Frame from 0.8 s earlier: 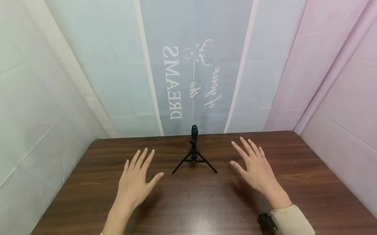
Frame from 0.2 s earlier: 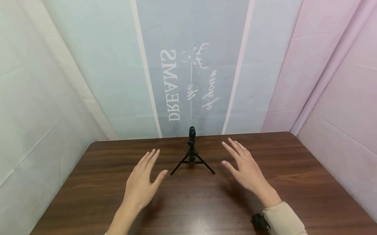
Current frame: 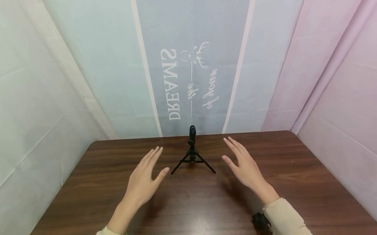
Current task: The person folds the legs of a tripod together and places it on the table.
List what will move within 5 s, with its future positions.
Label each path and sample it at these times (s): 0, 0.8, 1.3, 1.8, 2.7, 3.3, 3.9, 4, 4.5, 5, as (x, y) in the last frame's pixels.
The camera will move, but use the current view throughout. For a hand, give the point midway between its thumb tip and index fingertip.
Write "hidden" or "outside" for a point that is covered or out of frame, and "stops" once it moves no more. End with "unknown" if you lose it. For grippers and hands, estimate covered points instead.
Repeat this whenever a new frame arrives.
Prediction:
left hand: (167, 159) (173, 152) (178, 144) (183, 137) (196, 134) stops
right hand: (226, 149) (225, 146) (221, 151) (216, 159) (214, 166) (213, 171) stops

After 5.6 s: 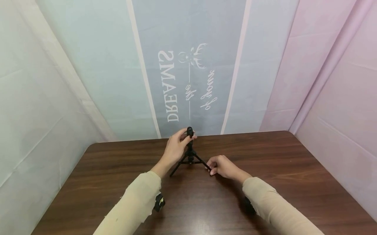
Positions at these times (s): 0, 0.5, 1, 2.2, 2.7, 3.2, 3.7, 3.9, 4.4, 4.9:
small black tripod: (190, 153) (190, 152) (188, 151) (186, 149) (185, 146) (185, 146) (185, 143) (185, 141) (183, 143) (183, 147)
left hand: (196, 134) (197, 134) (195, 134) (192, 132) (191, 130) (191, 130) (184, 126) (179, 124) (172, 132) (167, 143)
right hand: (211, 173) (209, 172) (206, 172) (199, 168) (197, 166) (198, 166) (199, 159) (202, 158) (206, 156) (211, 154)

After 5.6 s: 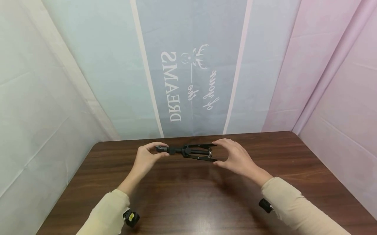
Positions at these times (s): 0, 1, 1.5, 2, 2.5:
small black tripod: (186, 151) (187, 157) (188, 162) (188, 165) (189, 167)
left hand: (170, 151) (172, 161) (174, 166) (174, 168) (174, 172)
right hand: (216, 154) (217, 158) (215, 162) (216, 164) (217, 166)

